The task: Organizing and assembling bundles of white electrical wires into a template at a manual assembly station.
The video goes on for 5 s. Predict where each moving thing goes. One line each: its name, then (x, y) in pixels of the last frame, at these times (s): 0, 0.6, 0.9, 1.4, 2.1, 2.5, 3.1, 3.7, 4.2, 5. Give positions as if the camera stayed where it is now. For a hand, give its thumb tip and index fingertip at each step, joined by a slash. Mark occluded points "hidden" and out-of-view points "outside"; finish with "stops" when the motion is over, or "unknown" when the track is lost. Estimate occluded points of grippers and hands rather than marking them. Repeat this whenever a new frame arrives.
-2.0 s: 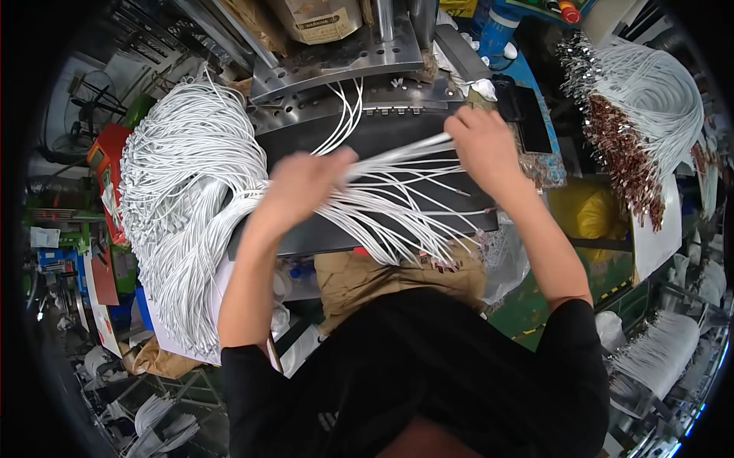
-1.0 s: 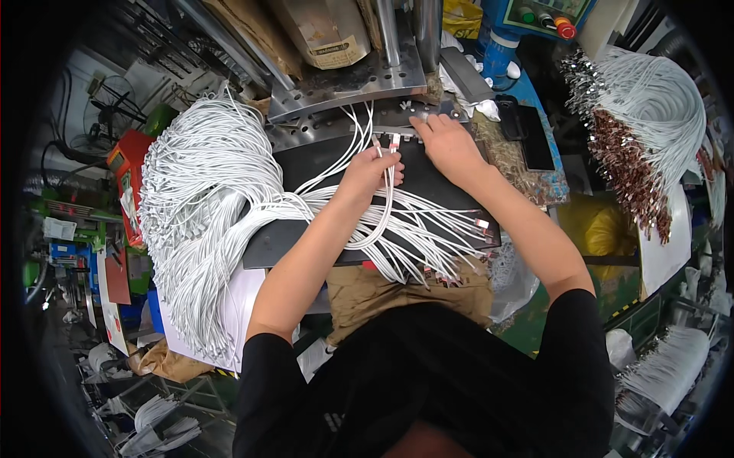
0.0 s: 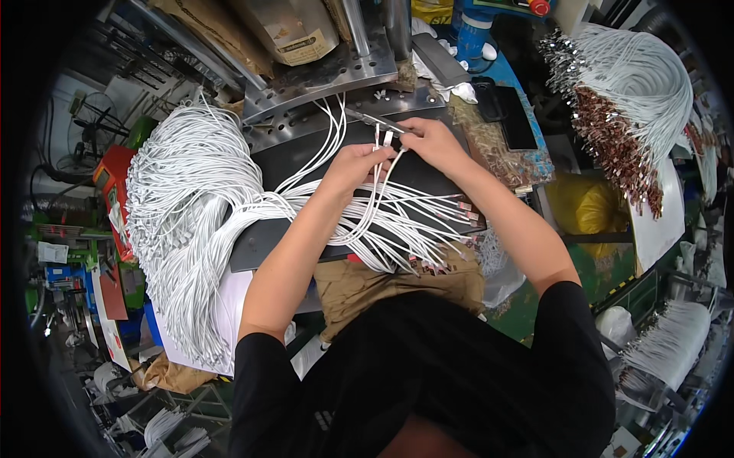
metal connector holder bar: (382, 123) (397, 122) (397, 122) (394, 132) (390, 148) (371, 156) (371, 156) (387, 149) (330, 72) hidden
metal connector holder bar: hidden hidden hidden hidden hidden hidden (321, 90) (367, 121) stops
white plastic molding runner: hidden hidden hidden hidden hidden hidden (326, 101) (370, 133) stops
set of four white cables: (330, 140) (330, 140) (330, 140) (330, 140) (330, 140) (315, 135) hidden hidden hidden hidden
set of four white cables: (378, 180) (386, 183) (386, 180) (388, 185) (394, 196) (380, 194) (380, 194) (398, 191) (344, 124) (342, 118)
left hand: (388, 148)/(393, 155) (379, 144)/(385, 154) (387, 160)/(387, 167) (385, 159)/(388, 166) (358, 158)/(354, 166) (318, 111)/(328, 118) (166, 187)/(161, 210) (401, 213)/(402, 190) (371, 155)/(358, 163) (323, 91)/(315, 70)
right hand: (405, 132)/(397, 128) (409, 141)/(411, 134) (410, 141)/(413, 133) (410, 153)/(411, 141) (411, 141)/(418, 130) (350, 63)/(360, 52) (328, 75)/(332, 67) (430, 151)/(421, 137) (361, 61)/(361, 51) (327, 88)/(331, 68)

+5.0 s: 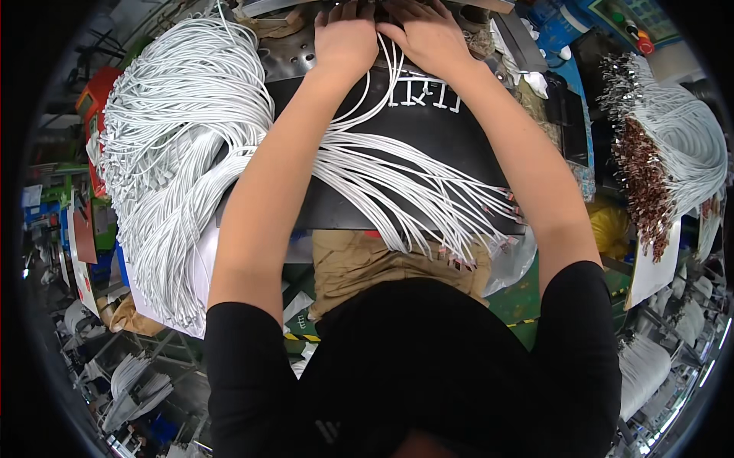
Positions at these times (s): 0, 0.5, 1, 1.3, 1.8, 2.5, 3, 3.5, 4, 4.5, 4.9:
metal connector holder bar: (422, 76) (422, 76) (422, 76) (422, 76) (422, 76) (421, 104) (445, 78) hidden hidden hidden hidden
white plastic molding runner: (424, 89) (424, 89) (424, 89) (424, 89) (424, 89) (438, 110) hidden hidden hidden hidden hidden
bundle of white cables with copper plugs: (401, 183) (401, 183) (401, 183) (401, 183) (401, 183) (436, 196) (472, 153) (476, 160) (433, 132) (452, 154) (503, 179)
left hand: (371, 27)/(367, 2) (380, 49)/(374, 26) (291, 228)/(301, 234) (287, 231)/(295, 230) (277, 234)/(287, 230) (417, 178)/(456, 165) (452, 150)/(461, 122) (328, 97)/(328, 92) (310, 122)/(310, 128) (293, 103)/(286, 105) (327, 92)/(319, 112)
right hand: (384, 24)/(393, 4) (461, 61)/(458, 42) (466, 252)/(470, 238) (474, 252)/(469, 243) (466, 250)/(466, 235) (473, 120)/(464, 120) (511, 237)/(506, 234) (480, 172)/(510, 138) (413, 130)/(413, 112) (422, 120)/(421, 103) (420, 135)/(421, 130)

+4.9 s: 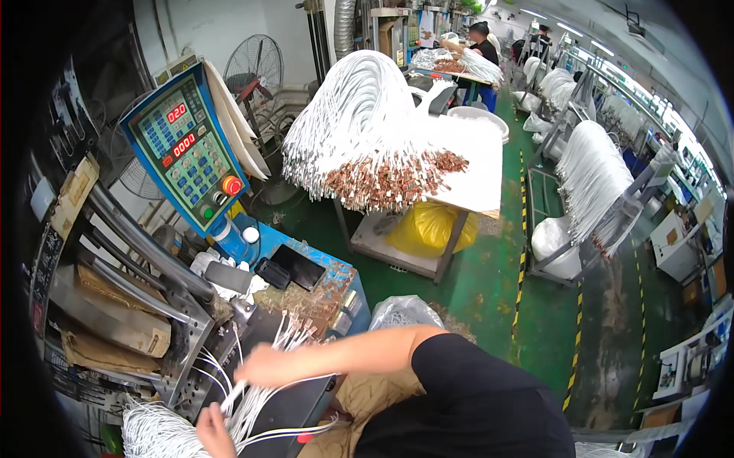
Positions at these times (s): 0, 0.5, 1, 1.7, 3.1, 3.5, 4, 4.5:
metal connector holder bar: hidden hidden hidden (224, 364) (243, 353) (240, 357) (238, 350) (243, 363)
set of four white cables: (233, 395) (279, 400) (250, 400) (254, 394) (261, 390) (263, 390) (261, 389) (272, 391)
left hand: (211, 407)/(222, 416) (278, 408)/(290, 407) (257, 385)/(267, 383) (247, 362)/(252, 361) (252, 363)/(261, 365) (255, 364)/(265, 366) (244, 368)/(256, 370) (251, 374)/(262, 380)
right hand: (258, 382)/(256, 379) (285, 392)/(278, 390) (248, 384)/(237, 371) (257, 351)/(240, 338) (259, 356)/(257, 348) (266, 356)/(263, 346) (262, 349)/(262, 341) (261, 345)/(261, 335)

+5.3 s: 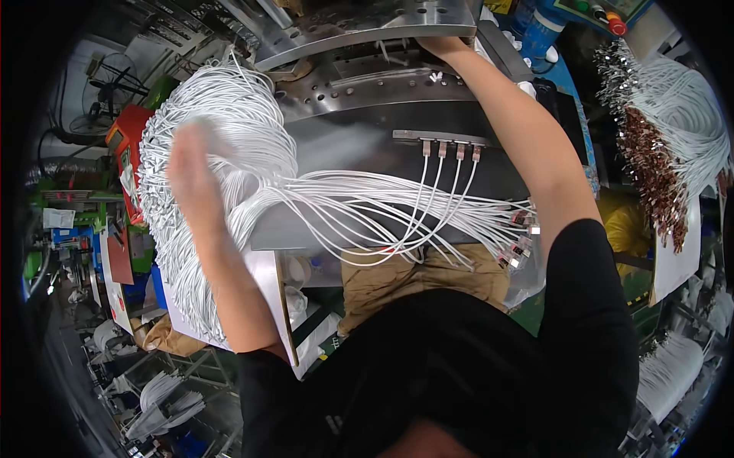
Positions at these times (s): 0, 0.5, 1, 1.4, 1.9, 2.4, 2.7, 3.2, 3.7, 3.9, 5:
bundle of white cables with copper plugs: (407, 200) (407, 200) (407, 200) (407, 200) (407, 200) (407, 200) (407, 200) (407, 200) (407, 200) (407, 200) (448, 190)
set of four white cables: (443, 191) (447, 188) (382, 88) (393, 104) (390, 93) (387, 106) stops
left hand: (194, 128)/(217, 121) (444, 217)/(445, 208) (414, 127)/(399, 133) (385, 65)/(381, 52) (366, 59)/(358, 37) (350, 259)/(359, 277) (318, 248)/(332, 254) (334, 244)/(348, 248) (350, 260)/(348, 260) (383, 252)/(371, 212) (388, 166)/(372, 151)
right hand: (400, 14)/(406, 12) (486, 138)/(485, 125) (412, 16)/(413, 19) (405, 28)/(406, 23) (392, 54)/(399, 38) (583, 213)/(573, 222) (492, 272)/(493, 259) (511, 256)/(514, 248) (543, 239)/(537, 250) (537, 179)/(523, 182) (478, 217)/(485, 169)

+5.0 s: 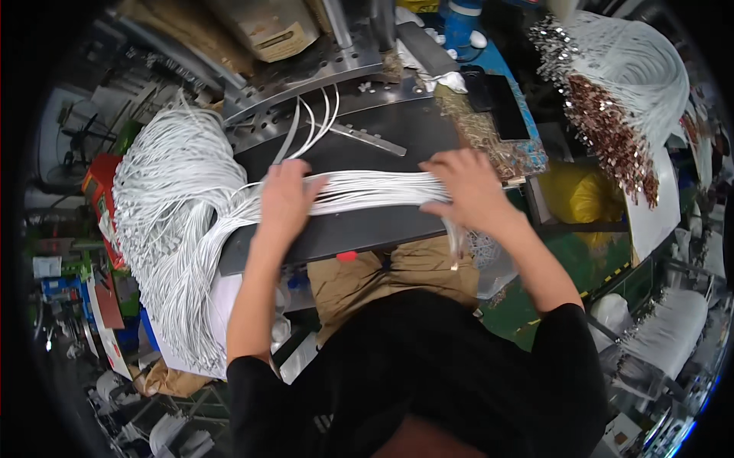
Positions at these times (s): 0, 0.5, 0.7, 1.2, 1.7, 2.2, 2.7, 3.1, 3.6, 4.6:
metal connector holder bar: (367, 139) (352, 125) (367, 111) (367, 111) (367, 111) (367, 111) (367, 111) (367, 111) (376, 117) (377, 116)
bundle of white cables with copper plugs: (378, 189) (344, 184) (344, 184) (344, 184) (344, 184) (344, 184) (344, 184) (371, 199) (379, 209) (379, 209)
set of four white cables: hidden hidden hidden (340, 140) (372, 208) (362, 220) (364, 219) (354, 171) (362, 172) (369, 181)
left hand: (330, 179)/(313, 167) (287, 168)/(275, 180) (336, 173)/(323, 181) (291, 161)/(295, 169) (365, 203)/(371, 227) (369, 197)/(385, 209) (380, 205)/(393, 212) (358, 131)/(370, 130) (373, 136)/(380, 141) (379, 143)/(382, 152)
right hand: (423, 211)/(421, 164) (391, 136)/(397, 120) (357, 157)/(358, 141) (401, 151)/(388, 128) (410, 159)/(404, 150) (400, 192)/(363, 163) (379, 143)/(362, 116) (401, 187)/(400, 176) (390, 117)/(388, 117) (398, 126)/(391, 115)

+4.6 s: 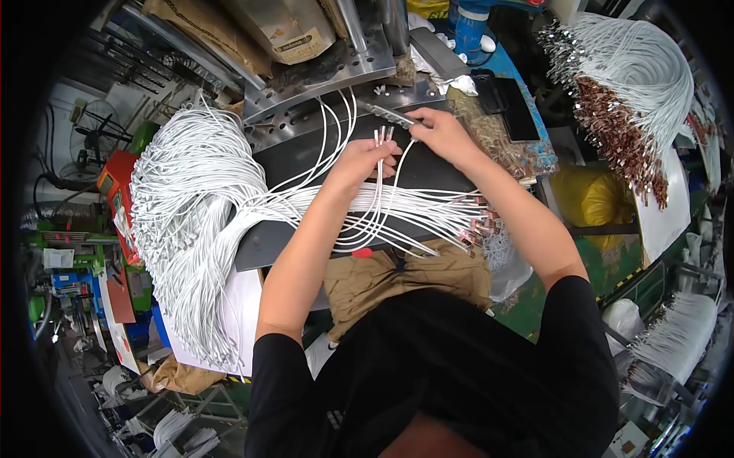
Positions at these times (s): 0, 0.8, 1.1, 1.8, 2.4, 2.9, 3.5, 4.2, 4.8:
metal connector holder bar: (392, 117) (396, 125) (394, 127) (389, 141) (392, 145) (392, 145) (354, 118) hidden hidden
metal connector holder bar: hidden hidden hidden (315, 67) (328, 83) (340, 97) (356, 104) (378, 115) (378, 115)
white plastic molding runner: hidden hidden hidden hidden hidden (344, 106) (379, 126) stops
set of four white cables: (337, 128) (337, 128) (337, 128) (337, 128) (314, 113) (206, 202) hidden hidden hidden
set of four white cables: (384, 181) (391, 179) (393, 179) (396, 193) (405, 193) (405, 193) (374, 161) (335, 93) (354, 116)
left hand: (394, 144)/(397, 153) (393, 152)/(393, 158) (388, 148)/(390, 155) (371, 157)/(365, 169) (325, 115)/(339, 123) (193, 193)/(202, 210) (399, 191)/(387, 190) (348, 91)/(343, 100) (341, 84)/(337, 85)
right hand: (412, 128)/(406, 118) (408, 145)/(408, 131) (409, 146)/(410, 130) (412, 152)/(413, 133) (349, 37)/(350, 32) (370, 84)/(371, 77) (400, 109)/(396, 100) (354, 33)/(354, 36) (352, 57)/(357, 49)

